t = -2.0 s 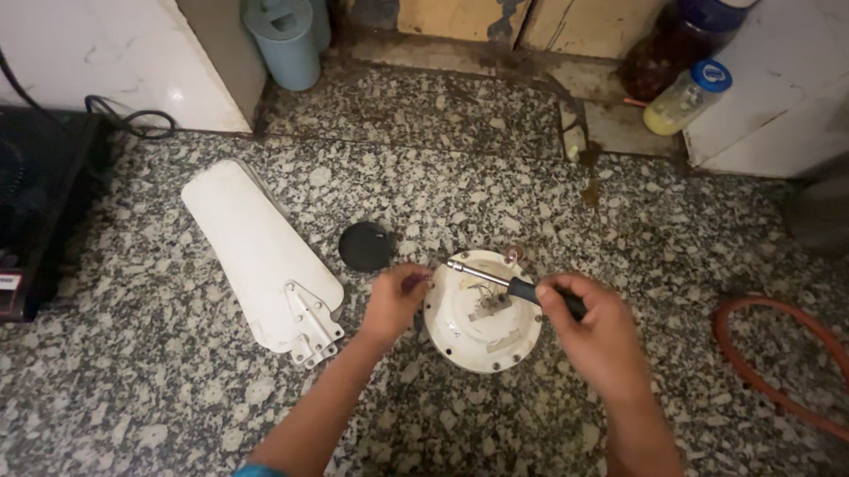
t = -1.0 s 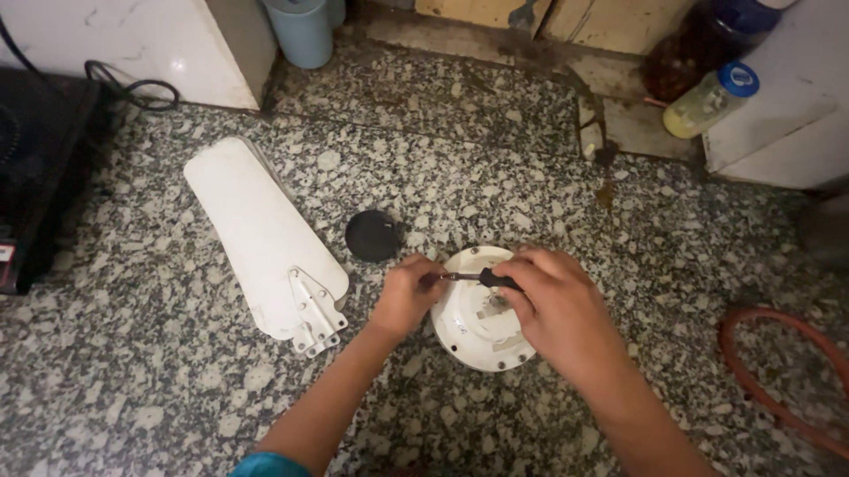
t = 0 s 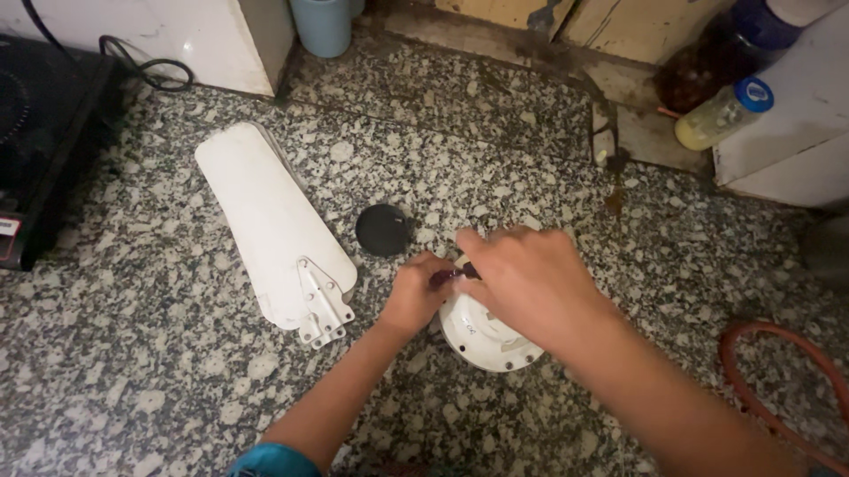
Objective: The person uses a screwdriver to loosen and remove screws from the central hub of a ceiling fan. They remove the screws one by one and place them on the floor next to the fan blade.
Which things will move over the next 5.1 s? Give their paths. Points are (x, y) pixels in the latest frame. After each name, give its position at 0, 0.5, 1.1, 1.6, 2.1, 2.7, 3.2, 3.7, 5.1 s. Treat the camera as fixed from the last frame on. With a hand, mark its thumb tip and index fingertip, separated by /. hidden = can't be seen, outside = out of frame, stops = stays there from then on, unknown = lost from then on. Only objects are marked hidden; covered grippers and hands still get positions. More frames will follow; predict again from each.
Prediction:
black-handled screwdriver: (467, 270) (461, 270) (474, 263) (472, 260) (472, 249) (491, 240) (491, 237) (461, 260) (537, 250)
left hand: (453, 283)/(454, 269) (456, 285)/(456, 268) (468, 279)/(471, 260) (471, 272)/(479, 255) (462, 256)/(470, 247) (479, 258)/(482, 249) (466, 278)/(462, 250) (476, 286)/(467, 258) (457, 312)/(436, 257)
right hand: (466, 296)/(475, 251) (463, 265)/(492, 252) (456, 284)/(474, 248) (473, 278)/(463, 243) (469, 260)/(478, 233) (500, 260)/(503, 229) (496, 233)/(510, 220) (452, 249)/(505, 261) (554, 265)/(531, 248)

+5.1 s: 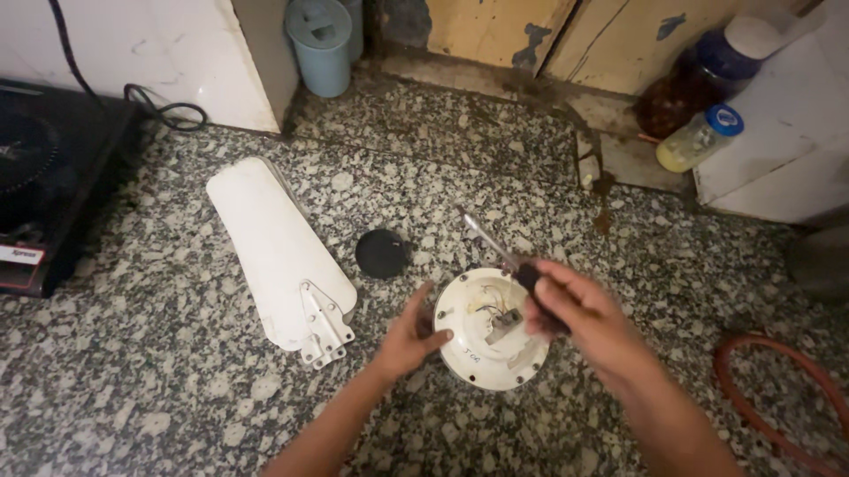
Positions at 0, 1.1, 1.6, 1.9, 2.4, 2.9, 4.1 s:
black-handled screwdriver: (520, 270) (485, 312) (483, 308) (479, 307) (475, 307) (464, 304) (464, 296)
left hand: (450, 334)/(429, 281) (454, 331)/(453, 297) (455, 330)/(455, 300) (456, 330)/(458, 302) (456, 327)/(458, 302) (455, 327)/(457, 301) (463, 307)/(464, 290)
right hand: (536, 284)/(515, 268) (521, 333)/(489, 310) (518, 321)/(486, 307) (516, 316)/(489, 306) (524, 319)/(484, 306) (502, 316)/(478, 306) (456, 308)/(461, 282)

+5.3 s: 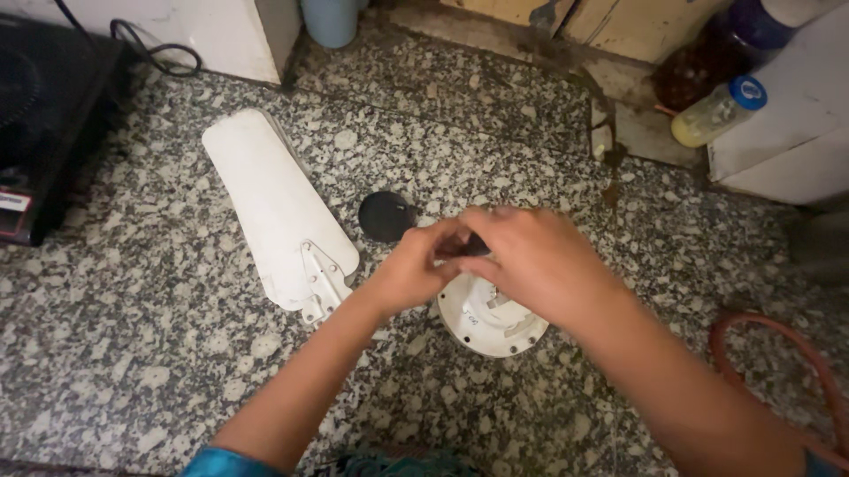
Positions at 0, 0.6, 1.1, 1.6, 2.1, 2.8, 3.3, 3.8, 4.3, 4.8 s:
black-handled screwdriver: (474, 246) (472, 240) (464, 235) stops
right hand: (461, 269)/(472, 236) (469, 265)/(485, 233) (461, 261)/(487, 236) (460, 257)/(474, 216) (461, 256)/(462, 213) (461, 257)/(490, 232) (463, 260)/(465, 230) (465, 256)/(465, 226) (463, 260)/(488, 231) (462, 259)/(481, 223)

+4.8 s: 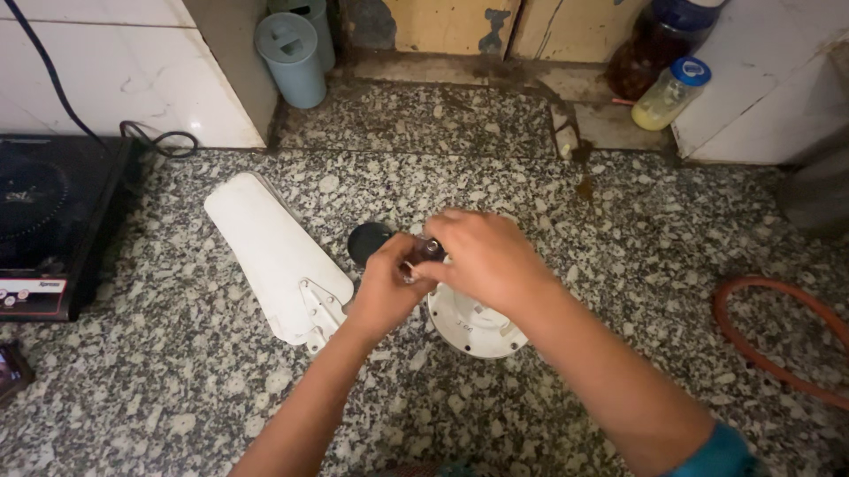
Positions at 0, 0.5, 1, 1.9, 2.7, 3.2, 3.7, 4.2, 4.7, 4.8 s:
black-handled screwdriver: (431, 249) (432, 256) (437, 255) (438, 252) (441, 290) (435, 293) (440, 270) (440, 273) (437, 274) (446, 269)
left hand: (439, 275)/(427, 254) (439, 279)/(432, 259) (441, 281)/(433, 256) (440, 281)/(433, 251) (452, 323)/(418, 269) (446, 320)/(434, 286) (443, 304)/(439, 283) stops
right hand: (426, 276)/(439, 240) (424, 276)/(415, 251) (428, 275)/(435, 255) (431, 275)/(447, 250) (459, 306)/(448, 267) (446, 299)/(441, 270) (462, 269)/(452, 251) (454, 275)/(465, 261) (454, 277)/(455, 250) (472, 281)/(446, 252)

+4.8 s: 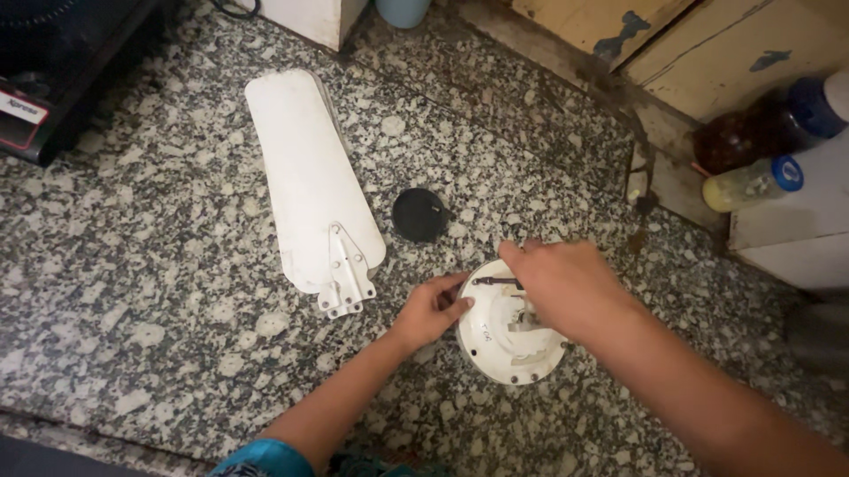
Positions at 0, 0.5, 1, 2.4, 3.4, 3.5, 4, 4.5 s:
right hand: (535, 305)/(518, 263) (543, 287)/(522, 259) (532, 291)/(519, 261) (545, 291)/(539, 271) (525, 305)/(538, 273) (523, 296)/(518, 262) (527, 313)/(521, 268) (509, 280)/(523, 264)

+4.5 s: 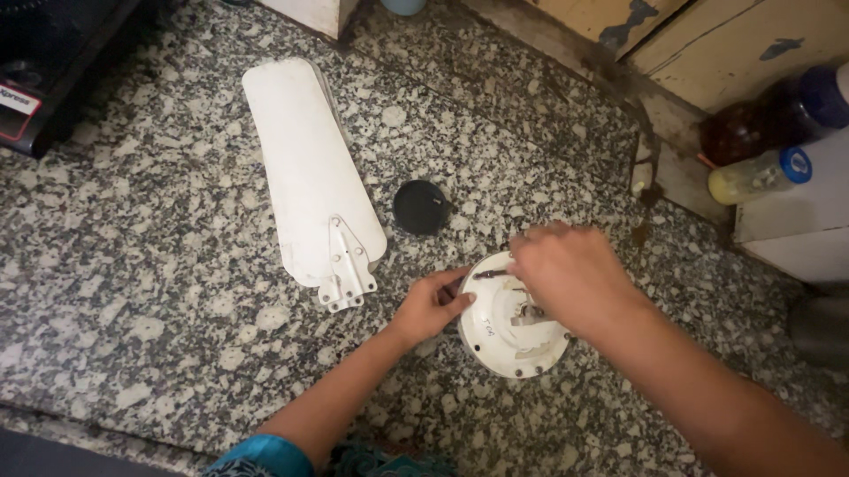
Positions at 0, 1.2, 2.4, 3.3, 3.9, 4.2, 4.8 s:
right hand: (510, 272)/(524, 256) (529, 305)/(526, 255) (530, 309)/(528, 263) (531, 304)/(518, 252) (543, 306)/(535, 267) (532, 309)/(521, 266) (538, 304)/(533, 273)

